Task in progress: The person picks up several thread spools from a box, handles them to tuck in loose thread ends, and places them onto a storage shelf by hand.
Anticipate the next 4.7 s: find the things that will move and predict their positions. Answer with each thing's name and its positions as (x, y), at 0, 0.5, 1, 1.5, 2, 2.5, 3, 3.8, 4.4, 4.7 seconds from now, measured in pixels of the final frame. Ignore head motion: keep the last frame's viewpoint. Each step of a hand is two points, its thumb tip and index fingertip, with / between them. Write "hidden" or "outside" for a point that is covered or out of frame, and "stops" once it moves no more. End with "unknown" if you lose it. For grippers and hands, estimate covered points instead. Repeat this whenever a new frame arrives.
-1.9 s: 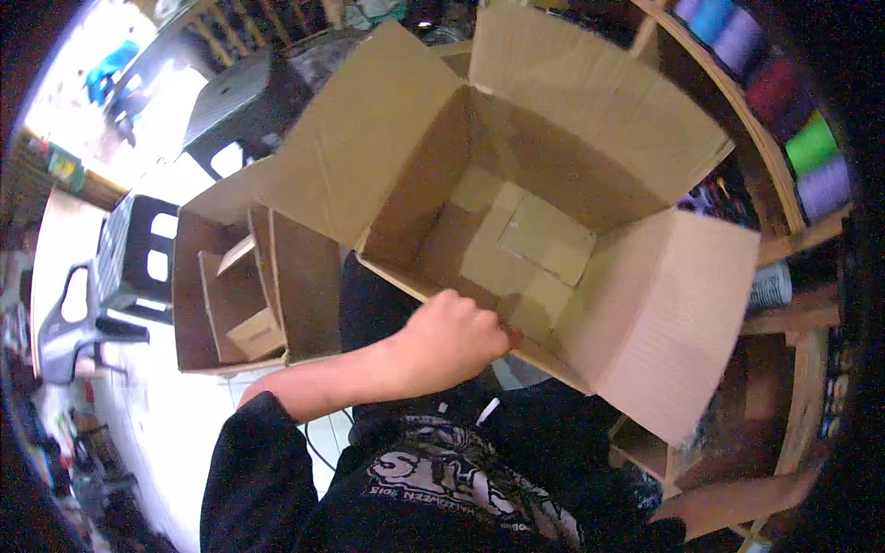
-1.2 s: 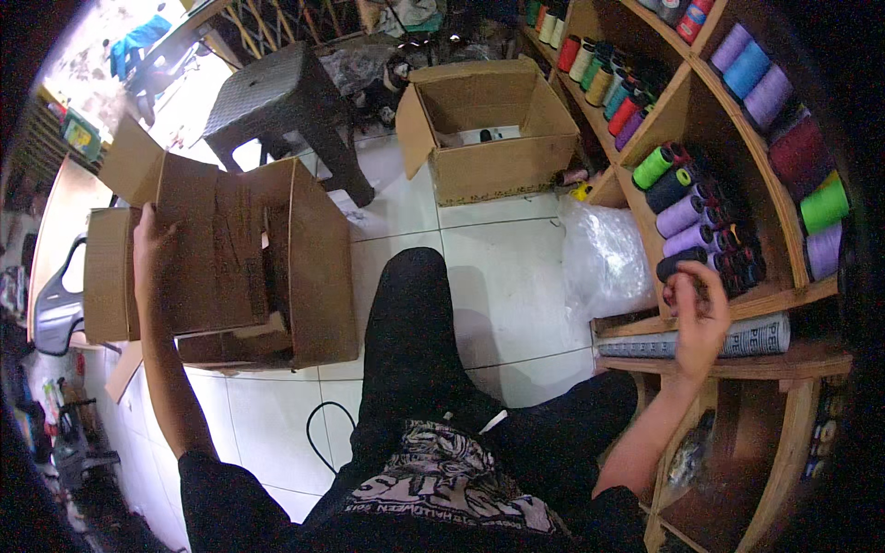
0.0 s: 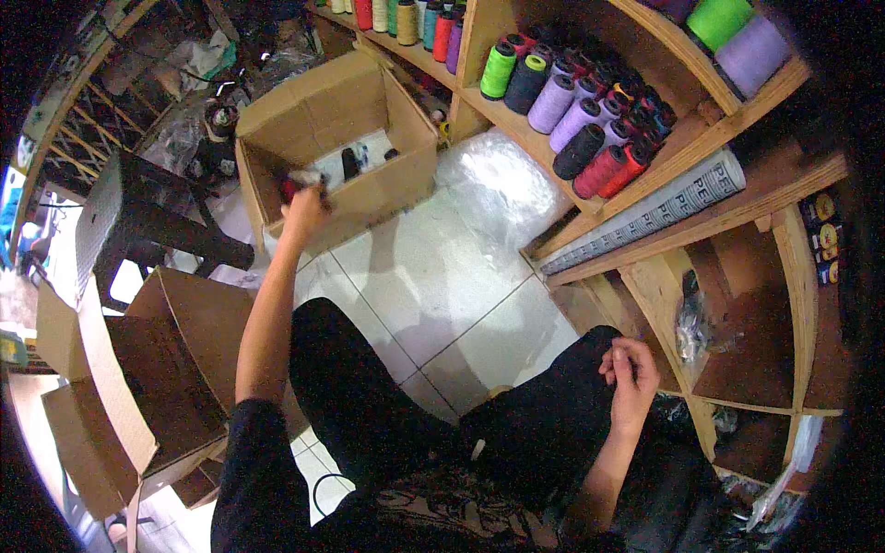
cardboard box of thread spools: (336, 155) (326, 225) (313, 233) (403, 286) (399, 282) (429, 240) stops
white thread spool: (307, 178) (307, 178) (307, 178) (307, 178) (388, 253) (389, 257) (389, 250) (541, 266) hidden (839, 259)
red thread spool: (289, 189) (289, 189) (289, 189) (289, 189) (289, 189) (289, 189) (371, 255) (447, 251) (554, 293) (562, 291)
left hand: (324, 208)/(320, 191) (307, 315)/(312, 304) (251, 305)/(257, 301) (304, 346)/(314, 338) (316, 313)/(313, 308) (317, 294)/(311, 289) (326, 294)/(316, 274) (443, 266)/(450, 238) (542, 313)/(547, 276) (551, 312)/(554, 274)
right hand: (616, 350)/(614, 343) (458, 294)/(448, 258) (381, 317)/(364, 303) (431, 423)/(439, 408) (393, 272)/(401, 250) (385, 279)/(396, 266) (379, 267)/(389, 253) (515, 274)/(519, 259) unknown

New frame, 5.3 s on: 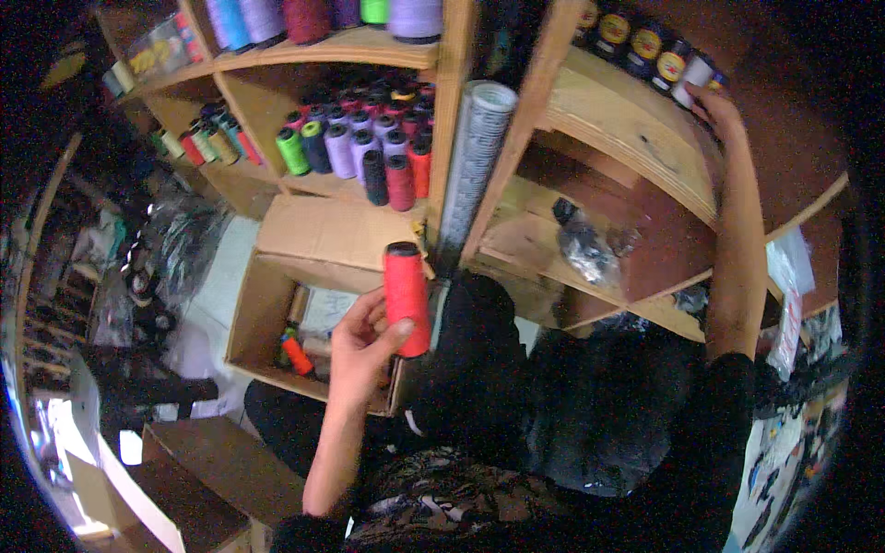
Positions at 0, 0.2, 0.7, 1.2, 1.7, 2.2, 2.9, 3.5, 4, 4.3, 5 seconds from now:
red thread spool: (407, 299) (329, 315) (279, 360) (181, 418) (169, 420) (175, 414) (159, 508) (157, 422) (165, 416) (170, 413) (187, 410)
left hand: (411, 324)/(394, 287) (424, 326)/(389, 286) (413, 343)/(367, 297) (342, 328)/(316, 303) (326, 331)/(307, 302) (311, 335)/(306, 303) (352, 368)/(306, 327) (251, 351)/(238, 328) unknown
right hand: (684, 82)/(688, 91) (720, 55)/(721, 42) (415, 308)/(405, 289) (487, 291)/(469, 297) (487, 325)/(485, 323) (375, 479)/(382, 466) (310, 155)/(319, 161) (409, 296)/(407, 288) (527, 275)/(533, 283) (473, 299)/(471, 261) (329, 331)/(327, 325)

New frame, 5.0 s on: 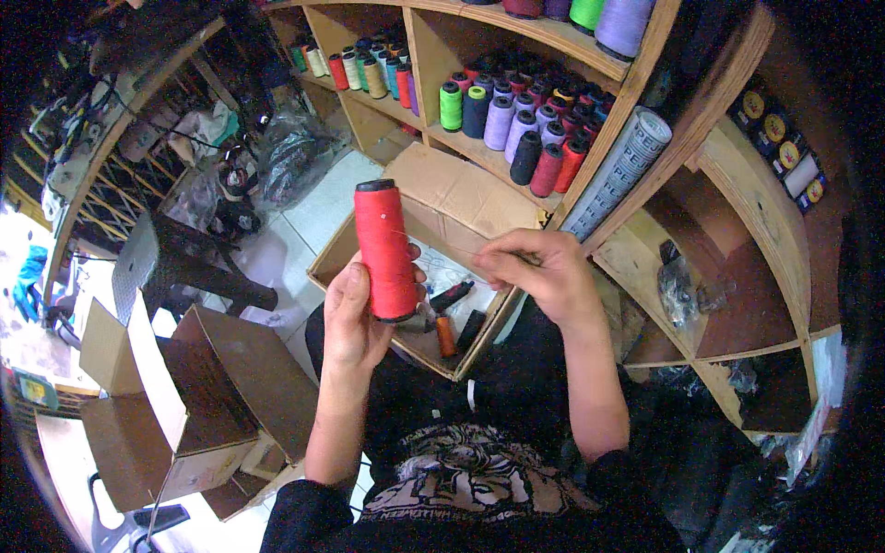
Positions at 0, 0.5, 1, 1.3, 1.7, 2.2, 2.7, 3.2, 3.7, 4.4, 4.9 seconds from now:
red thread spool: (386, 250) (402, 244) (417, 240) (401, 233) (396, 240) (409, 259) (430, 263) (404, 281) (374, 260) (326, 275) (322, 281)
left hand: (350, 265)/(393, 240) (366, 253)/(400, 237) (387, 246)/(420, 234) (378, 243)/(405, 228) (390, 256)/(378, 227) (391, 274)/(391, 249) (427, 283)/(409, 250) (398, 311)/(369, 271) (375, 280)/(354, 254) (310, 287)/(308, 267) (301, 292)/(302, 272)
right hand: (484, 263)/(479, 259) (546, 314)/(550, 307) (506, 270)/(511, 222) (459, 309)/(449, 295) (517, 348)/(498, 338) (621, 137)/(599, 126) (537, 249)/(528, 239) (523, 156)/(525, 154) (635, 157)/(636, 149) (751, 139)/(739, 133) (806, 189)/(798, 183)

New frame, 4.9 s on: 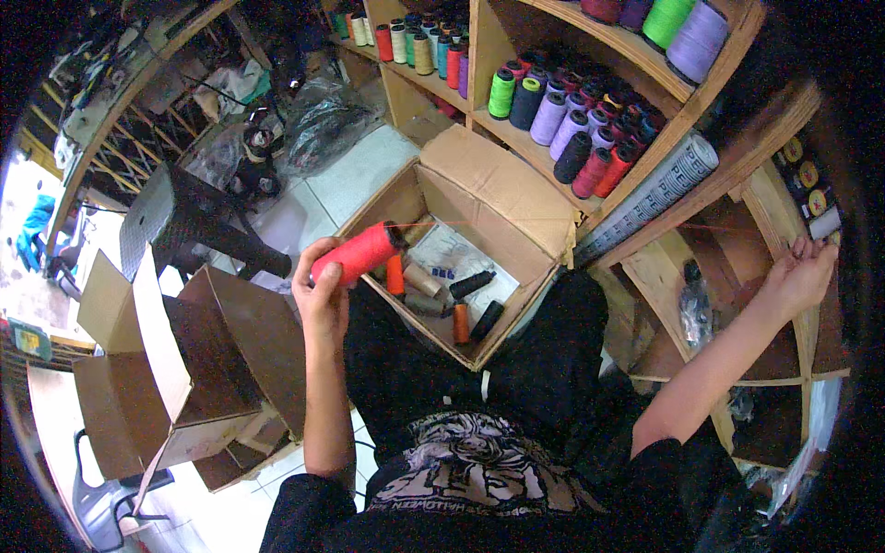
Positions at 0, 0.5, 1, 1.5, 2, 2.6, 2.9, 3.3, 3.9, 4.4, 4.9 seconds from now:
red thread spool: (355, 254) (331, 236) (385, 228) (388, 248) (344, 245) (356, 239) (353, 226) (372, 238) (337, 218) (358, 223) (317, 212)
left hand: (332, 263)/(334, 242) (309, 239)/(313, 239) (372, 235)/(355, 224) (379, 261)/(358, 242) (320, 255)/(320, 246) (334, 252)/(320, 242) (323, 246)/(314, 235) (354, 250)/(336, 239) (314, 226)/(313, 224) (346, 230)/(335, 230) (285, 225)/(307, 220)
right hand: (830, 239)/(823, 231) (703, 264)/(698, 239) (420, 251)/(425, 223) (561, 136)/(541, 132) (736, 169)/(735, 156) (466, 254)/(486, 181) (416, 270)/(408, 263) (428, 314)/(409, 314) (592, 440)/(559, 454) (698, 422)/(649, 449) (609, 353)/(592, 359)

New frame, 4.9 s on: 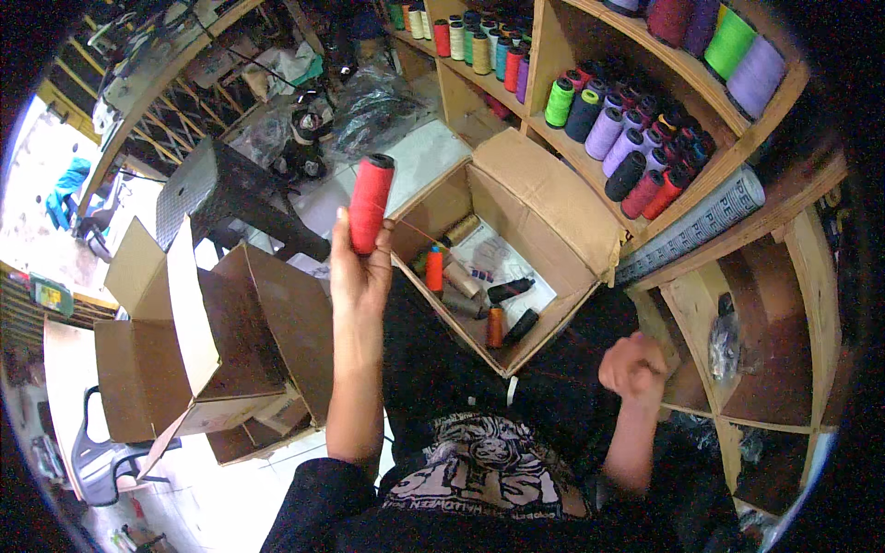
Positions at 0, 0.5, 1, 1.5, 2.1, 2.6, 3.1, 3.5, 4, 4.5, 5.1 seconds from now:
red thread spool: (369, 203) (450, 309) (483, 275) (497, 246) (475, 251) (481, 266) (474, 244) (479, 251) (487, 235) (499, 242) (482, 233)
left hand: (336, 213)/(358, 210) (449, 297)/(433, 286) (447, 239)/(462, 244) (472, 224)/(470, 237) (464, 243)/(445, 237) (478, 255)/(459, 254) (470, 238)/(451, 231) (473, 239)/(452, 233) (476, 222)/(460, 219) (482, 223)/(472, 225) (478, 225)/(461, 227)
right hand: (640, 377)/(623, 380) (602, 206)/(595, 209) (540, 291)/(534, 295) (517, 307)/(508, 304) (510, 288)/(504, 288) (526, 268)/(525, 269) (513, 275)/(510, 273) (521, 268)/(516, 263) (517, 282)/(512, 274) (518, 286)/(513, 279) (528, 277)/(525, 270)

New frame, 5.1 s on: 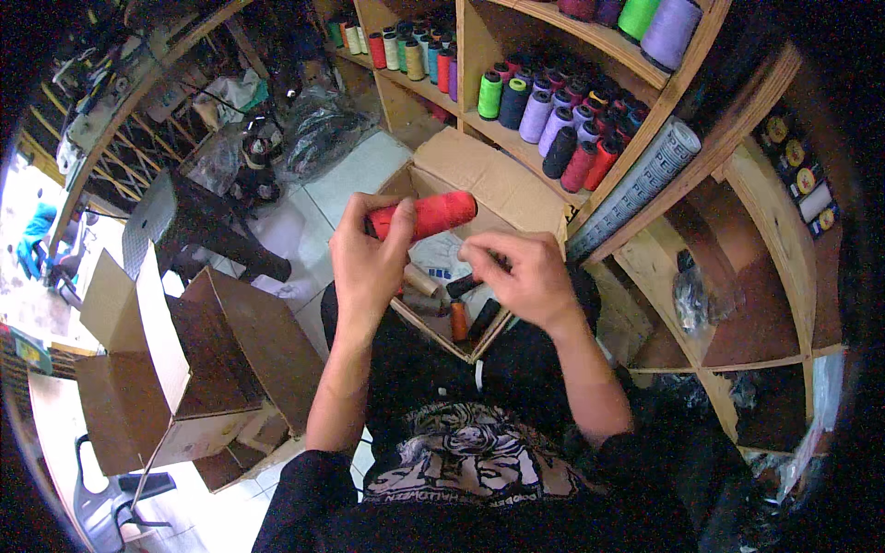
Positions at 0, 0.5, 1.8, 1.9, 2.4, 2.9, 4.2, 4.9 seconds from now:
red thread spool: (423, 216) (457, 253) (428, 211) (449, 217) (446, 282) (442, 225) (467, 250) (440, 231)
left hand: (418, 208)/(403, 214) (453, 249)/(431, 238) (415, 198)/(396, 196) (432, 207)/(418, 208) (439, 279)/(427, 251) (455, 252)/(423, 236) (451, 247)/(460, 223) (443, 239)/(428, 213)
right hand: (473, 251)/(470, 246) (490, 203)/(485, 201) (467, 259)/(465, 256) (476, 252)/(471, 245) (472, 240)/(471, 235) (475, 226)/(474, 243) (488, 222)/(480, 210) (489, 269)/(498, 257)

